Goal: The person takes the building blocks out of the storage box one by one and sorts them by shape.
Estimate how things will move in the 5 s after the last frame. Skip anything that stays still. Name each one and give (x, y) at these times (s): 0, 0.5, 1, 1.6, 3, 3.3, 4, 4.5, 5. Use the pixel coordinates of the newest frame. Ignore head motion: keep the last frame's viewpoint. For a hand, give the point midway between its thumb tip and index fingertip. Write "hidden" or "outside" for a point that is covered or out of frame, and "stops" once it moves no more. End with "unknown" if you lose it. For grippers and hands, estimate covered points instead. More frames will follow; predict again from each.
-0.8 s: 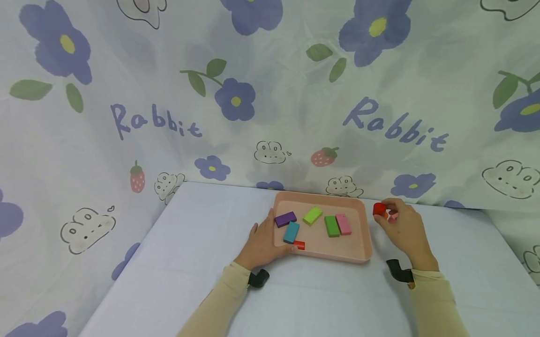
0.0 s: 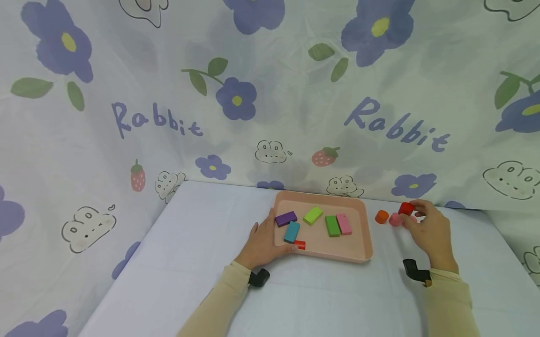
red cylinder block: (407, 208) (419, 209) (428, 213) (430, 219) (423, 226) stops
right hand: (401, 210) (415, 210) (425, 215) (427, 222) (422, 223) (413, 216) (382, 209) (363, 211) (346, 216)

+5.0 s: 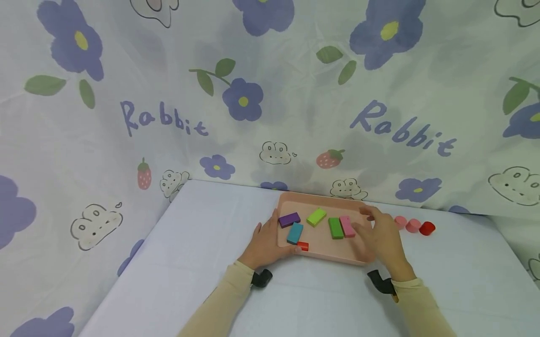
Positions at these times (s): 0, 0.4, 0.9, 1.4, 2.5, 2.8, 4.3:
red cylinder block: (303, 246) (303, 246) (303, 246) (303, 246) (308, 244) (309, 241) (339, 226)
right hand: (350, 218) (326, 228) (306, 234) (292, 239) (292, 246) (295, 243) (328, 231)

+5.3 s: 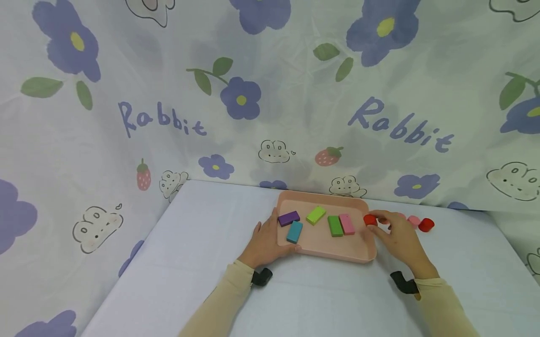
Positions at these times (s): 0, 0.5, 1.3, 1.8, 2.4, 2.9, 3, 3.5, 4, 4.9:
red cylinder block: (370, 220) (386, 218) (409, 215) (420, 212) (435, 209) (441, 213) (442, 214) (444, 220) (441, 223) (440, 224)
right hand: (362, 222) (379, 220) (404, 217) (417, 213) (431, 211) (439, 215) (440, 216) (441, 223) (439, 226) (433, 215)

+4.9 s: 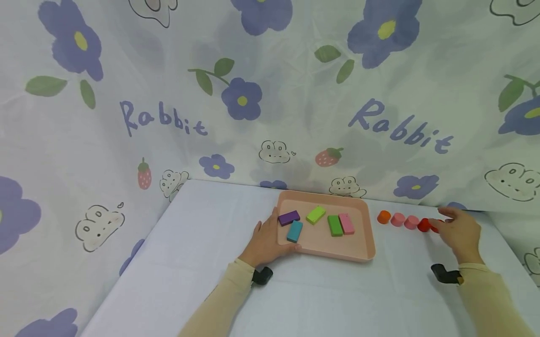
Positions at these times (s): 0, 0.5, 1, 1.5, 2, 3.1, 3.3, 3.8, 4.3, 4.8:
right hand: (432, 217) (409, 210) (391, 210) (370, 209) (350, 209) (336, 223) stops

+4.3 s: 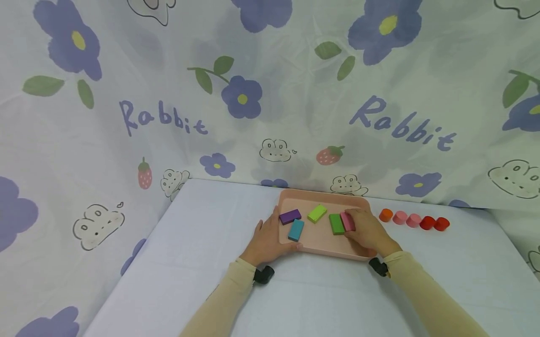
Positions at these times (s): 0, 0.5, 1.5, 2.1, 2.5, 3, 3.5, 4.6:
pink rectangular block: (348, 221) (348, 221) (354, 220) (361, 222) (367, 223) (374, 224) (381, 225) (389, 229)
right hand: (337, 224) (337, 222) (344, 221) (352, 223) (357, 226) (365, 227) (371, 228) (380, 232)

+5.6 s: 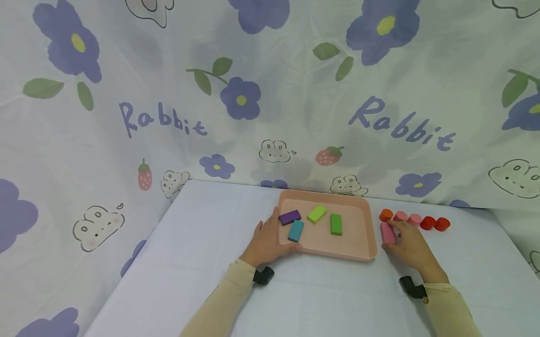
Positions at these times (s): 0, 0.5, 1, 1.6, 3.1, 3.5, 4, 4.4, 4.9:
right hand: (380, 237) (379, 237) (380, 232) (368, 229) (329, 226) stops

